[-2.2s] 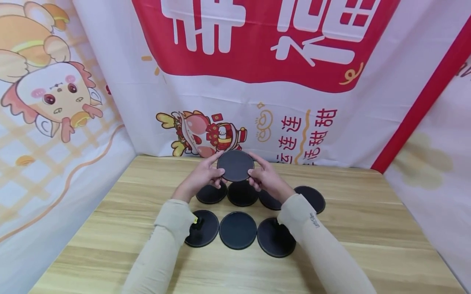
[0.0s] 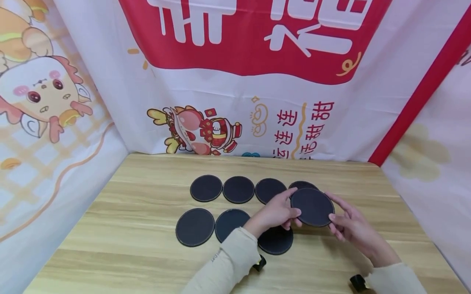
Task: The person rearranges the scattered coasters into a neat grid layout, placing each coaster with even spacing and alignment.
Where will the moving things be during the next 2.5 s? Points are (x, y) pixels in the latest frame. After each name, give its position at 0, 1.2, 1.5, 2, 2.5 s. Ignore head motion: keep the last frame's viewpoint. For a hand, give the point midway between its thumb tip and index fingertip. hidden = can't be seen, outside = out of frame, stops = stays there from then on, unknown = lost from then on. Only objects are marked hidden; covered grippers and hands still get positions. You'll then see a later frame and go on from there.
round black coaster: (312, 207) (317, 233) (315, 235) stops
left hand: (295, 198) (293, 222) stops
right hand: (322, 203) (325, 226) stops

